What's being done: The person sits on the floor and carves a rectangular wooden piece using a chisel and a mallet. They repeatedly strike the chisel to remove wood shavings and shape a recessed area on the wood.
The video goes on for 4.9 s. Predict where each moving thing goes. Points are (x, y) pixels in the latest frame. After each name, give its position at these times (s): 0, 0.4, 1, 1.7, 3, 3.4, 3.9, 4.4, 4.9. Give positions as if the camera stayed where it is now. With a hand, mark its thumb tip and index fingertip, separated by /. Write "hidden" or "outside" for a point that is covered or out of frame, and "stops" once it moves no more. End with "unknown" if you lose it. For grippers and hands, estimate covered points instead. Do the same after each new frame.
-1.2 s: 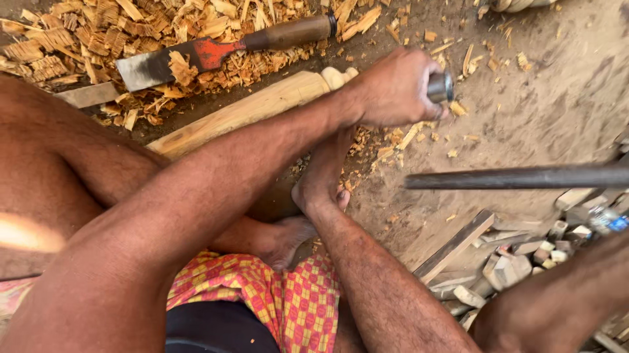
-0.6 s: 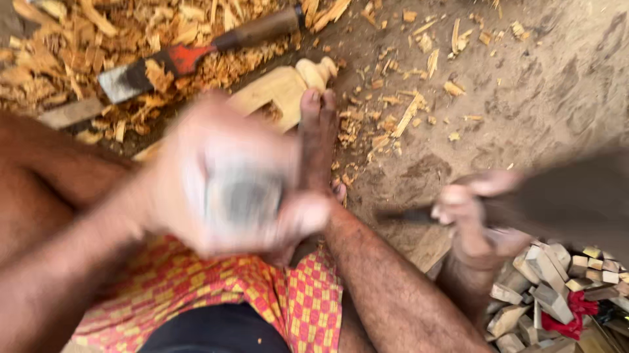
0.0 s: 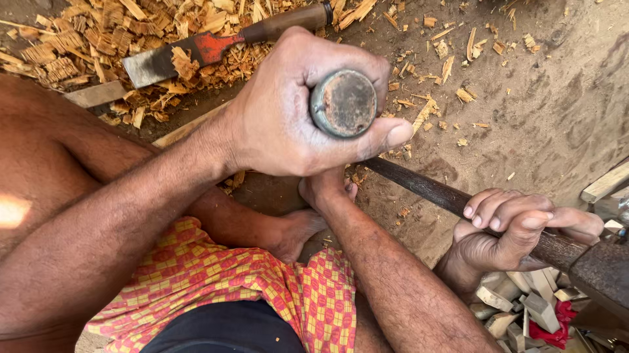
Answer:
narrow chisel with metal-ringed handle: (342, 104) (350, 149) (396, 108) (284, 249) (326, 140) (211, 195) (307, 106) (313, 132) (267, 146)
axe with dark wooden handle: (545, 240) (562, 215) (527, 186) (522, 246) (474, 229) (528, 257) (516, 266) (523, 261) (351, 150)
left hand: (389, 138)/(331, 128) (369, 163)/(349, 148) (427, 132)/(405, 102) (363, 314)/(330, 229) (367, 123)/(335, 116) (259, 237)/(247, 215) (349, 182)/(324, 126) (355, 173)/(321, 140) (320, 146)/(331, 101)
right hand: (317, 124)/(323, 127) (304, 129)/(312, 118) (351, 142)/(366, 109) (324, 111)/(340, 84) (326, 92)/(344, 77) (352, 94)/(350, 89) (480, 229)/(510, 238) (398, 157)/(422, 144) (342, 129)/(357, 106)

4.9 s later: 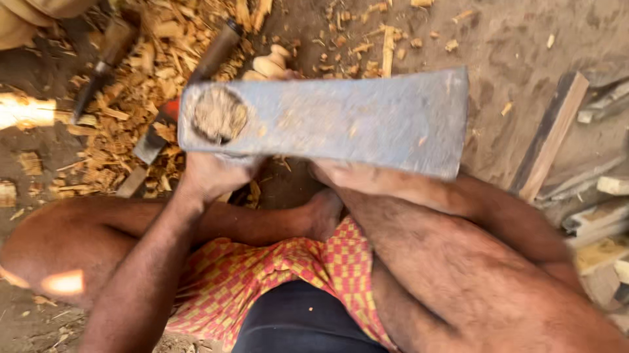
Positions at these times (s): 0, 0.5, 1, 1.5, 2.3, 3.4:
narrow chisel with metal-ringed handle: (234, 159) (199, 198) (192, 148) (265, 164) (222, 205) (112, 111)
axe with dark wooden handle: (324, 123) (462, 121) (497, 159) (432, 177) (487, 113) (502, 133)
left hand: (276, 136)/(261, 97) (240, 202)/(223, 203) (261, 156)/(229, 137) (285, 177)/(271, 150) (265, 209)/(252, 203) (225, 80)/(164, 59)
right hand: (304, 110)/(309, 83) (280, 94)/(276, 88) (278, 117)/(269, 87) (297, 120)/(285, 86) (293, 90)/(293, 70) (400, 99)/(432, 54)

